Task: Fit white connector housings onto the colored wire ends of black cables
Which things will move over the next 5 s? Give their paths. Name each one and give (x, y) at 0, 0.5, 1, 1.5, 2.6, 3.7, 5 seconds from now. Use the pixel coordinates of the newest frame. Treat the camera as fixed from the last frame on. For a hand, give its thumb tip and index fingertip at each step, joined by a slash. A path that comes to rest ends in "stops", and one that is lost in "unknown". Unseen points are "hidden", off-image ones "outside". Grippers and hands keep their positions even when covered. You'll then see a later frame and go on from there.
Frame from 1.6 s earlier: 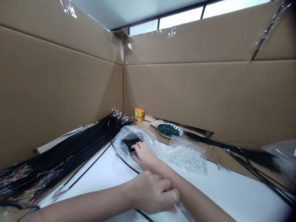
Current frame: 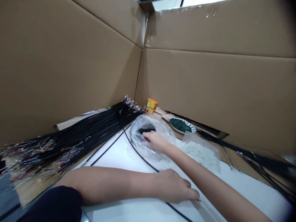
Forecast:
black cable with colored wire ends: (140, 156) (146, 155) (151, 156) (161, 166) (152, 158) (157, 159) (162, 161)
short black sleeve: hidden hidden (217, 154) (233, 193) (213, 187) (217, 189) (219, 196)
short black sleeve: hidden hidden (210, 154) (223, 190) outside hidden hidden
left hand: (189, 198)/(195, 199) (180, 191)/(187, 198) (203, 191)/(198, 195) (216, 191)/(206, 201) (214, 186)/(211, 192) (214, 190)/(213, 197) (211, 194)/(212, 203)
right hand: (144, 142)/(145, 142) (148, 136)/(150, 135) (213, 154)/(204, 157) (232, 194)/(225, 196) (215, 191)/(213, 188) (218, 194)/(218, 192) (225, 201)/(223, 201)

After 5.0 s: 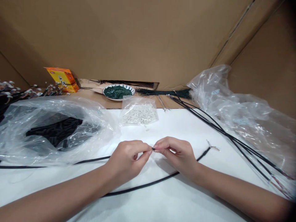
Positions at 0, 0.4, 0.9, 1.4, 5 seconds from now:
black cable with colored wire ends: (83, 162) (81, 166) (77, 169) outside (78, 169)
short black sleeve: (154, 149) (152, 148) (149, 149) (145, 150) hidden
left hand: (148, 151)/(151, 157) (147, 151)/(152, 155) (151, 151)/(153, 138) (145, 152)/(146, 148) (152, 154)/(146, 167)
right hand: (158, 149)/(157, 151) (160, 148)/(155, 153) (156, 157)/(150, 157) (150, 152)/(146, 152) unknown

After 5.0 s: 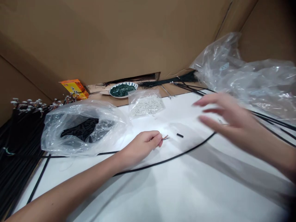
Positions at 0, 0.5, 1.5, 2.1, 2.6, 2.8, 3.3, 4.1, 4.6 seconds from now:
black cable with colored wire ends: (104, 154) (106, 152) (107, 154) stops
short black sleeve: (180, 135) hidden hidden (170, 140) stops
left hand: (162, 137)/(159, 148) (163, 136)/(163, 144) (167, 140)/(167, 147) (165, 143)/(165, 147) (166, 141)/(167, 147) (166, 142)/(167, 147) (166, 142)/(168, 148) (166, 146)/(168, 152) (168, 143)/(168, 151)

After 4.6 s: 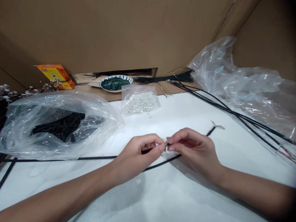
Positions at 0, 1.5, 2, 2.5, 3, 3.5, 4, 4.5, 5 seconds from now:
black cable with colored wire ends: (95, 158) (95, 158) (92, 161) (55, 164) (80, 160) (69, 176) (46, 185) (60, 170) (67, 168)
short black sleeve: (168, 144) (168, 149) (153, 154) (147, 152) (157, 149) (157, 153) (157, 156) hidden hidden
left hand: (165, 145)/(164, 154) (162, 152)/(163, 161) (153, 161)/(167, 147) (141, 161)/(137, 164) (142, 159)/(145, 163) (149, 164)/(151, 157) (155, 164)/(155, 153) (166, 149)/(165, 146) (161, 162)/(167, 153)
right hand: (168, 146)/(172, 145) (175, 149)/(172, 155) (167, 159)/(165, 158) (164, 154)/(163, 154) (166, 152)/(159, 147) (163, 154)/(153, 146) (163, 153)/(155, 138) (171, 121)/(164, 114) (56, 128)/(54, 132)

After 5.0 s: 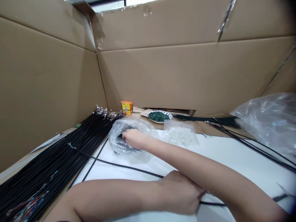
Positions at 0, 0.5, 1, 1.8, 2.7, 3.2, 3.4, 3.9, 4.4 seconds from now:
black cable with colored wire ends: (127, 167) (131, 167) (139, 173) (134, 171) (133, 171) (132, 171) (133, 171) (133, 166) (134, 163)
small clear bag of white connectors: (180, 135) (180, 135) (180, 135) (180, 136) (204, 132) (201, 135) stops
left hand: (205, 199)/(211, 194) (207, 198)/(200, 201) (217, 187)/(210, 200) (208, 196)/(204, 204) (208, 198)/(204, 206) (209, 200)/(204, 206) (209, 197)/(203, 204) (200, 168)/(198, 177) (204, 162)/(202, 174)
right hand: (127, 138)/(125, 140) (212, 132)/(206, 130) (279, 161)/(270, 158) (192, 130)/(194, 126) (217, 130)/(216, 129) (216, 130)/(219, 126) (213, 133)/(214, 123) (189, 153)/(189, 153) (209, 157)/(205, 160)

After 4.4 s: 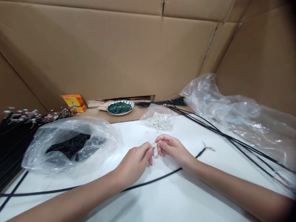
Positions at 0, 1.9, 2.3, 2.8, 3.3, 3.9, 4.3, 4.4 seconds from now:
black cable with colored wire ends: (53, 192) (6, 198) (4, 212) outside (73, 195) (169, 151) (168, 148) (169, 148)
black cable with colored wire ends: (150, 181) (176, 123) (139, 182) (165, 185) stops
left hand: (153, 148)/(152, 160) (34, 65)/(42, 82) (78, 88)/(80, 104) (157, 159)/(156, 170) (166, 157)/(165, 165) (175, 148)/(177, 157) (178, 146)/(176, 156) (179, 147)/(177, 157)
right hand: (157, 141)/(156, 144) (196, 106)/(206, 120) (157, 169)/(160, 177) (181, 164)/(176, 157) (179, 159)/(176, 157) (182, 172)/(177, 160) (188, 147)/(177, 140) (183, 145)/(175, 139)

